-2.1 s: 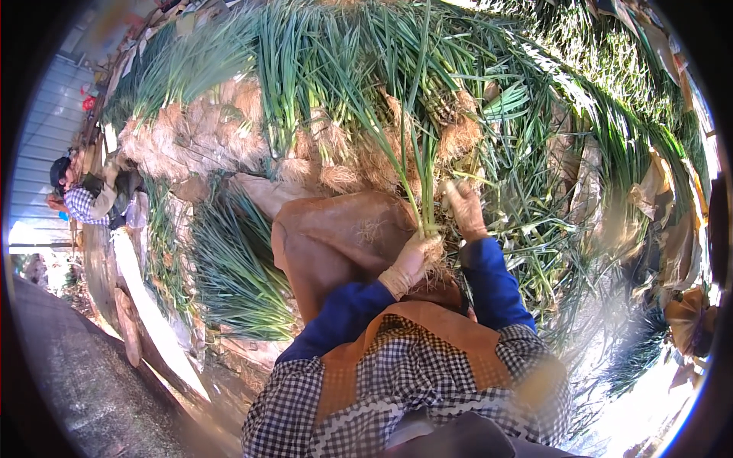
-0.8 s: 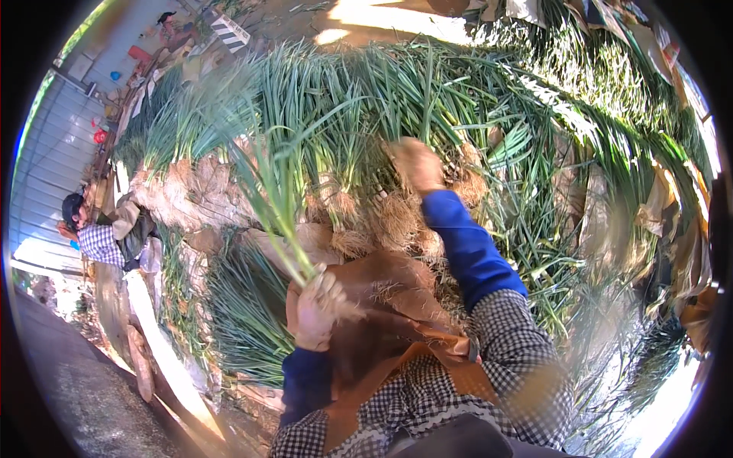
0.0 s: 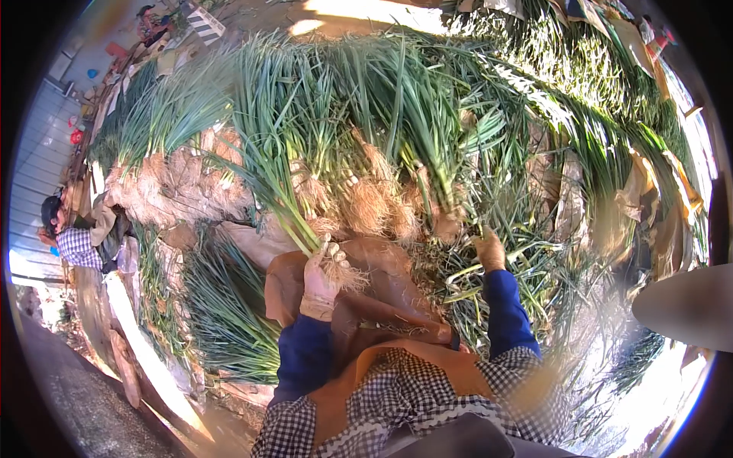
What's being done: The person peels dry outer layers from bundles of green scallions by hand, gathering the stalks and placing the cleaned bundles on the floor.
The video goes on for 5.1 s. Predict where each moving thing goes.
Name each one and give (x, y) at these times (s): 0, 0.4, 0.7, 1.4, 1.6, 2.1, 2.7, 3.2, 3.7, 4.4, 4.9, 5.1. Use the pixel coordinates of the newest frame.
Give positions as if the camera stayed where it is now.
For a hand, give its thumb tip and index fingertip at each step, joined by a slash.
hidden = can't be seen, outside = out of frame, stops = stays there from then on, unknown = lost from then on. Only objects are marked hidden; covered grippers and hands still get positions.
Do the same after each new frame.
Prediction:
bunch of green scallions with roots: (289, 213) (308, 214) (336, 218) (367, 228) (374, 227) (371, 223) (348, 224) (376, 242) (376, 242) (341, 228) (363, 235) (380, 226)
left hand: (324, 243)/(330, 236) (348, 247)/(354, 241) (391, 256)/(392, 252) (418, 254)/(421, 252) (416, 254)/(423, 250) (419, 252)/(418, 251) (387, 252)/(395, 253) (434, 281)/(436, 284) (433, 288)/(434, 281) (407, 269)/(407, 261) (433, 271)/(435, 268) (433, 270)/(432, 269)
right hand: (476, 236)/(483, 228) (416, 213)/(426, 207) (427, 203)/(432, 199) (496, 258)/(490, 264) (484, 256)/(487, 259) (418, 229)/(423, 233) (515, 264)/(508, 274) (499, 285)/(494, 287) (427, 266)/(425, 255) (440, 206)/(448, 200) (443, 235)/(433, 234) (433, 204)/(432, 210)

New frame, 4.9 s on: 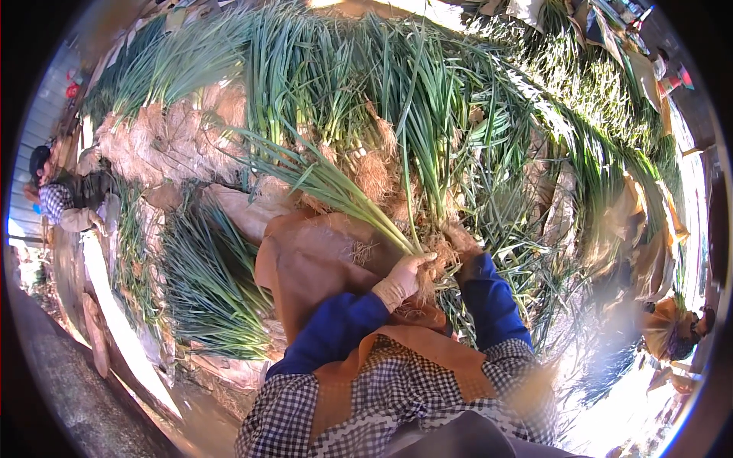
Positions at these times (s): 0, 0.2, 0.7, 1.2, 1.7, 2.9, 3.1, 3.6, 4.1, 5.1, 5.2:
bunch of green scallions with roots: (366, 208) (384, 202) (371, 208) (377, 206) (381, 203) (384, 210) (383, 208) (363, 213) (368, 208) stops
left hand: (432, 254)/(434, 251) (432, 254)/(430, 252) (433, 251)/(436, 249) (431, 248)/(433, 245) (437, 247)/(435, 245) (434, 246)/(436, 243) (418, 248)/(426, 245) (412, 248)/(416, 247) (399, 241)/(409, 241) (408, 245)/(410, 240) (414, 245)/(415, 241)
right hand: (447, 219)/(434, 218) (439, 189)/(435, 195) (492, 266)/(500, 262) (428, 231)/(426, 235) (426, 223)/(427, 213) (505, 277)/(510, 277) (456, 216)/(443, 219) (432, 214)/(425, 212) (421, 181)/(408, 181) (442, 225)/(436, 236) (456, 221)/(453, 231)

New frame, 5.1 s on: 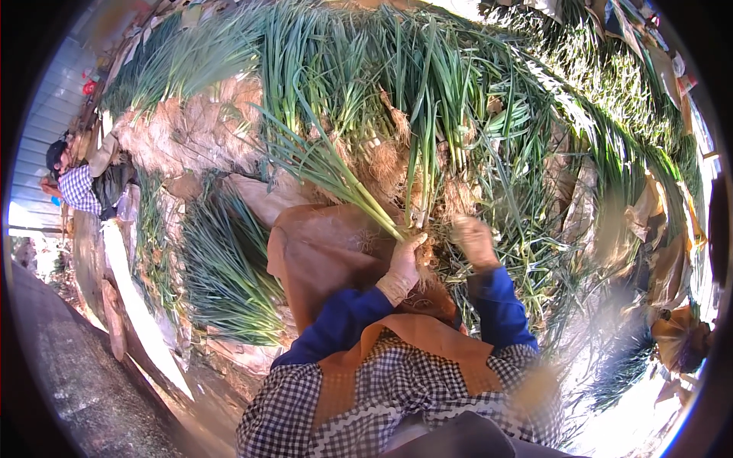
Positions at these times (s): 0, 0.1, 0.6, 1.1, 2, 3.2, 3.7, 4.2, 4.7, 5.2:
bunch of green scallions with roots: (378, 200) (381, 201) (404, 206) (397, 193) (365, 185) (398, 187) (406, 185) (394, 187) stops
left hand: (420, 235)/(423, 231) (426, 236)/(428, 232) (445, 251)/(440, 239) (436, 234)/(439, 232) (399, 221)/(403, 216) (430, 225)/(433, 219) (432, 228)/(435, 219) (410, 219)/(426, 215) (398, 219)/(413, 217) (402, 224)/(415, 219)
right hand: (453, 216)/(448, 226) (468, 212)/(464, 222) (457, 244)/(451, 243) (458, 229)/(459, 228) (471, 174)/(478, 175) (448, 246)/(443, 235) (465, 193)/(473, 179) (481, 259)/(484, 254) (434, 242)/(432, 253) (425, 206)/(417, 209)

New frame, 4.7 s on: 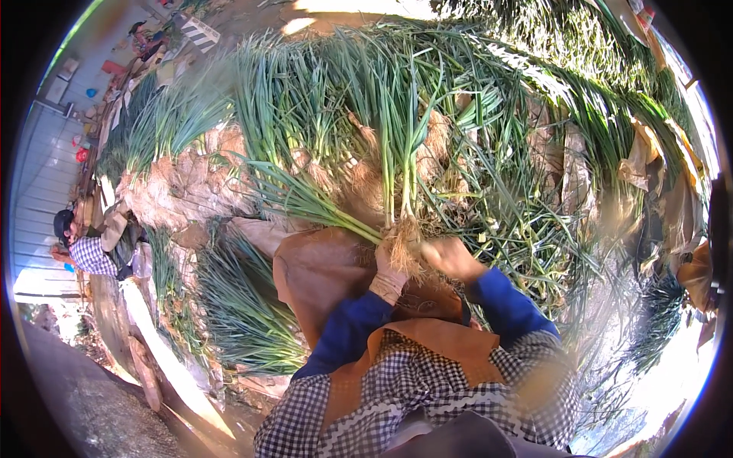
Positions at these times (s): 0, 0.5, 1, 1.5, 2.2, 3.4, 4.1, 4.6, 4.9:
bunch of green scallions with roots: (378, 204) (379, 202) (382, 201) (372, 213) (398, 205) (397, 204) (394, 205) (401, 205) (401, 204)
left hand: (390, 230)/(404, 225) (393, 234)/(405, 226) (400, 234)/(416, 225) (404, 252)/(411, 244) (414, 245)/(419, 238) (411, 242)/(425, 232) (408, 242)/(424, 234) (430, 240)/(433, 236) (439, 235)/(439, 231)
right hand: (427, 244)/(430, 255) (413, 212)/(408, 216) (460, 217)/(446, 218) (408, 179)/(413, 182) (430, 176)/(425, 184) (435, 186)/(425, 184) (424, 196)/(415, 196) (442, 195)/(449, 192) (434, 195)/(444, 197)

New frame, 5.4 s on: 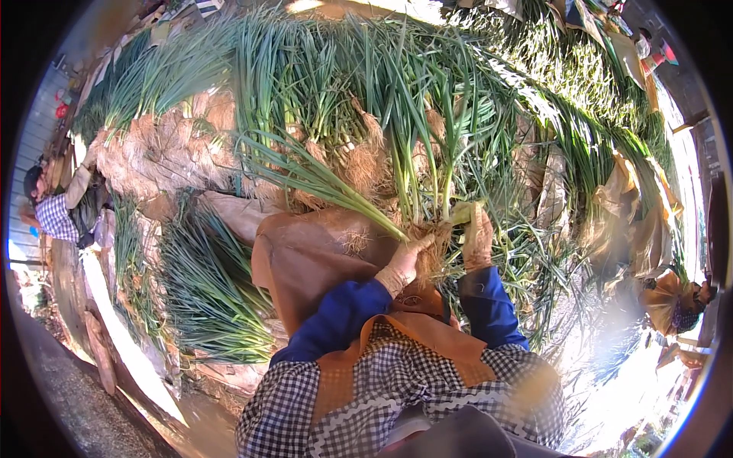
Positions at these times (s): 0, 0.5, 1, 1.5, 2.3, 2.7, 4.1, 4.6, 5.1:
bunch of green scallions with roots: (401, 200) (393, 199) (395, 204) (401, 197) (399, 199) (394, 200) (247, 189) (213, 281) (177, 279)
left hand: (434, 240)/(436, 230) (428, 234)/(429, 225) (422, 238)/(422, 230) (426, 233)/(432, 224) (421, 238)/(426, 232) (410, 236)/(416, 231) (164, 249)/(193, 212) (153, 314)/(182, 277) (123, 326)/(136, 287)
right hand: (473, 210)/(460, 221) (453, 259)/(460, 251) (436, 238)/(434, 236) (465, 246)/(458, 253) (433, 205)/(432, 194) (409, 208)/(414, 201) (433, 220)/(431, 227) (316, 168)/(310, 176) (397, 240)/(387, 213)

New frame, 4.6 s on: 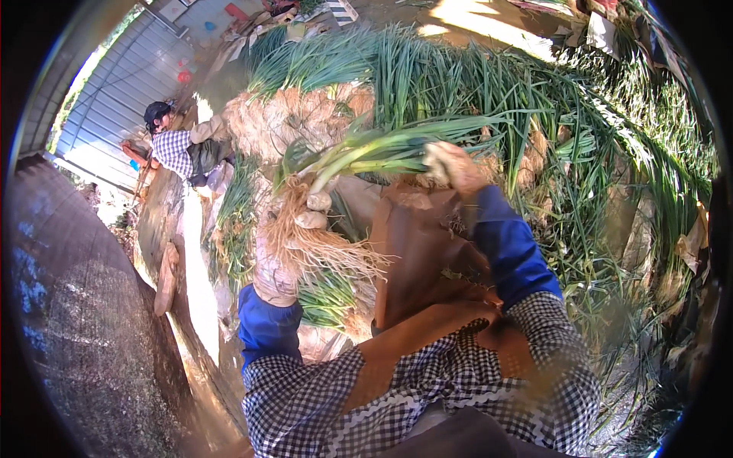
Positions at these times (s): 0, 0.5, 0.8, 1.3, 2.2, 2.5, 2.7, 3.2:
bunch of green scallions with roots: (355, 155) (314, 169) (321, 170) (172, 203) (288, 296) (280, 306) stops
left hand: (279, 189)/(317, 174) (242, 196)/(269, 175) (244, 195)/(267, 173) (129, 248)/(133, 223) (341, 309)/(337, 306) (353, 297)/(333, 297) (351, 300)/(332, 295) (334, 377)/(325, 373)
right hand: (437, 148)/(431, 155) (493, 217)/(488, 196) (317, 237)/(309, 230) (578, 217)/(570, 220) (592, 246)/(593, 253) (579, 205)/(582, 211) (598, 191)/(603, 193) (362, 192)/(368, 200)

